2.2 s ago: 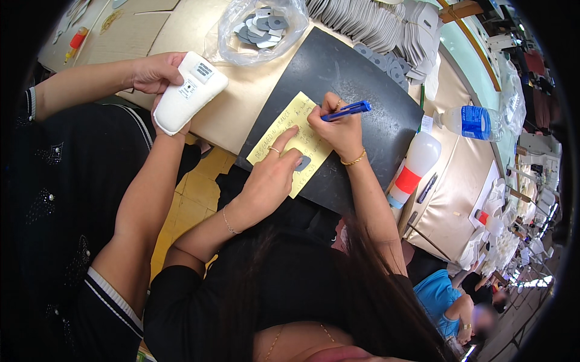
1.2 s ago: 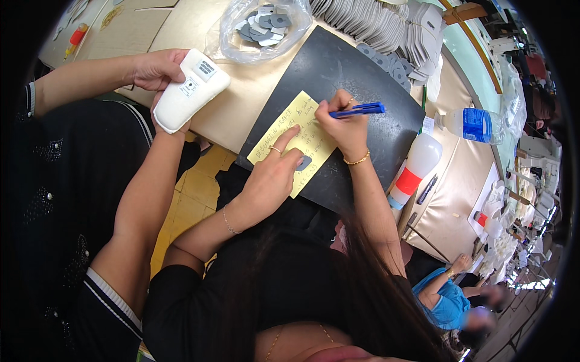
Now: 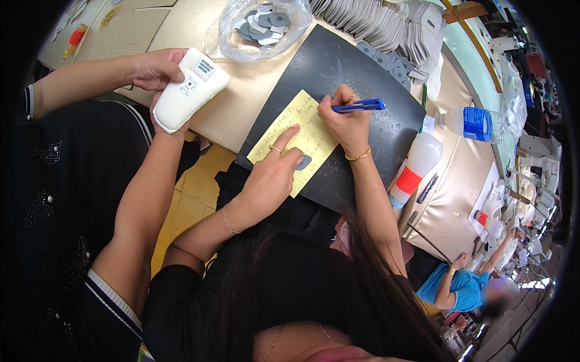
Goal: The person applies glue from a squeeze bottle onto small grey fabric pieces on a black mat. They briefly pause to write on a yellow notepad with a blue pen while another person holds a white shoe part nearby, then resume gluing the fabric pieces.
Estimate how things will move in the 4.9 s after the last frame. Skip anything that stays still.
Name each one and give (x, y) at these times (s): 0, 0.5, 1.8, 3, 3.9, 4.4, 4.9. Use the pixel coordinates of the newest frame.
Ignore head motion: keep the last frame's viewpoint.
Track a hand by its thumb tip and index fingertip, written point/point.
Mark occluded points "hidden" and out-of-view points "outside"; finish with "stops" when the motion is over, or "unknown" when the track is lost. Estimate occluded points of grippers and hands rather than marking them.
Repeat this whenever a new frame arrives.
blue pen: (358, 106) (361, 101) (362, 100) (333, 118) (310, 118) (294, 104) (294, 100)
yellow notepad: (294, 143) (293, 142) (295, 143) (285, 111) (271, 107) (266, 99) (238, 110)
stack of small grey fabric pieces: (304, 162) (302, 161) (304, 162) (288, 130) (211, 105) (215, 99) (267, 162)
left hand: (298, 161)/(296, 159) (297, 161)/(296, 160) (298, 161)/(296, 160) (284, 128)/(284, 129) (203, 103)/(205, 98) (208, 96)/(211, 92) (266, 146)/(273, 142)
right hand: (323, 99)/(338, 110) (326, 95)/(340, 107) (328, 94)/(342, 106) (313, 100)/(325, 85) (295, 113)/(312, 92) (293, 100)/(307, 81) (299, 78)/(304, 62)

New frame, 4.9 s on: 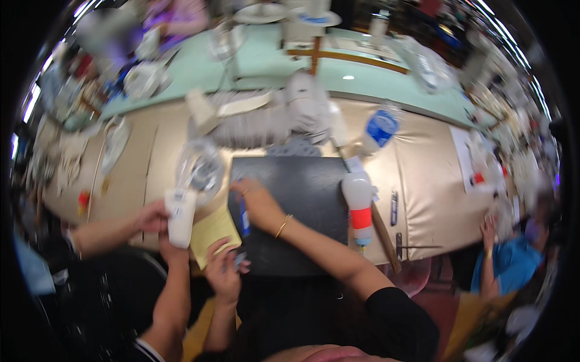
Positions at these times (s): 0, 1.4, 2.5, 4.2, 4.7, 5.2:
blue pen: (244, 214) (254, 185) (266, 191) (280, 205) (281, 200) (285, 197)
yellow notepad: (214, 235) (212, 236) (217, 235) (234, 230) stops
stack of small grey fabric pieces: (239, 261) hidden (262, 260) (273, 254) stops
left hand: (233, 251)/(238, 247) (297, 255)/(299, 250) (258, 264)/(257, 262) (268, 252)/(274, 255) stops
right hand: (240, 199)/(236, 188) (243, 196)/(238, 175) (247, 187)/(258, 185) (256, 212)/(269, 216) (256, 208)/(269, 211) (255, 201)/(265, 200)

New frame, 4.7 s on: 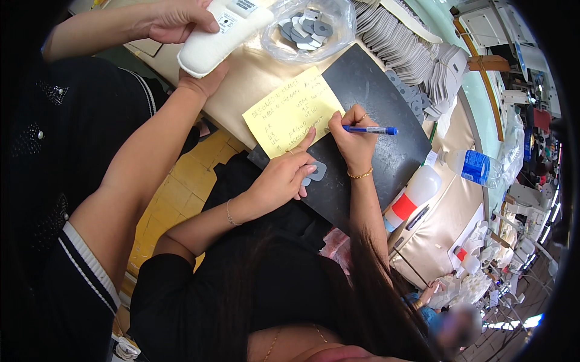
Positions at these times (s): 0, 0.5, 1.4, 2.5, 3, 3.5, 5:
blue pen: (368, 130) (376, 133) (375, 146) (372, 134) (366, 133) (368, 131) (382, 114)
yellow notepad: (294, 114) (294, 115) (287, 119) (290, 115) (290, 115) (290, 114) (272, 96)
stack of small grey fabric pieces: (314, 173) (314, 173) (314, 156) (309, 155) (309, 156) (309, 155) (283, 129)
left hand: (312, 168)/(310, 174) (313, 167)/(309, 175) (311, 151)/(314, 153) (306, 151)/(310, 153) (307, 150)/(310, 153) (307, 150)/(309, 153) (282, 121)/(287, 119)
right hand: (334, 112)/(345, 128) (341, 105)/(350, 114) (349, 111)/(357, 117) (338, 117)/(349, 133) (332, 119)/(346, 134) (334, 115)/(346, 131) (340, 107)/(351, 107)

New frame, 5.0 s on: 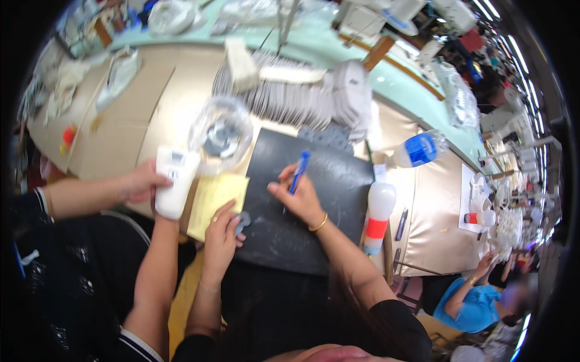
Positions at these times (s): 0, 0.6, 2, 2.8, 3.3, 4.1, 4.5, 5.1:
blue pen: (297, 176) (268, 184) (258, 209) (258, 209) (258, 209) (258, 209) (258, 209) hidden
yellow notepad: (217, 205) (227, 221) stops
glue squeeze bottle with red band: (378, 218) (378, 218) (375, 213) (418, 213) (416, 232) (419, 236) (415, 233) (431, 238)
stack of small grey fabric pieces: (241, 223) (264, 249) (278, 235) (306, 229) (308, 231) (313, 230) (312, 230) (302, 224)
small grey fabric piece with hole: hidden hidden (293, 221) (327, 223) (331, 222) (333, 222) (334, 222) (328, 216)
left hand: (237, 217)/(241, 214) (263, 239)/(269, 236) (290, 225)/(292, 220) (328, 225)/(324, 223) (329, 224)/(328, 221) (334, 223)/(330, 221) (334, 224)/(331, 222) (326, 217)/(321, 216)
right hand: (272, 185)/(282, 179) (267, 184)/(260, 190) (369, 224)/(386, 218) (408, 234)/(402, 187) (402, 253)/(393, 201) (402, 254)/(398, 203) (400, 249)/(395, 203) (420, 256)/(413, 202)

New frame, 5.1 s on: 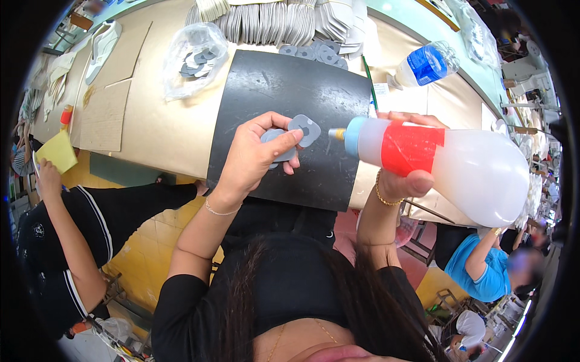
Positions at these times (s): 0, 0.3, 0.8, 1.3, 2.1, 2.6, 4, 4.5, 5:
glue squeeze bottle with red band: (440, 163) (421, 168) (427, 173) (411, 173) (418, 150) (437, 149) (454, 163) (448, 147) (427, 143)
stack of small grey fabric pieces: (274, 141) (277, 140) (277, 142) (280, 143) (284, 147) (290, 147) (284, 71) (292, 113) (291, 120)
small grey fabric piece with hole: (304, 130) (307, 129) (307, 124) (316, 123) (317, 143) (323, 145) hidden hidden hidden
left hand: (301, 131)/(297, 131) (304, 133)/(296, 131) (298, 126)/(298, 134) (304, 129)/(305, 141) (305, 141)/(303, 152) (311, 142)/(308, 151) (297, 50)/(300, 56) (310, 119)/(306, 114) (316, 125)/(312, 124)
right hand: (419, 183)/(413, 112) (388, 208)/(389, 116) (400, 215)/(403, 121) (367, 206)/(384, 116) (383, 183)/(386, 97) (411, 168)/(407, 104) (452, 174)/(438, 131) (430, 162)/(423, 101) (388, 160)/(393, 94)

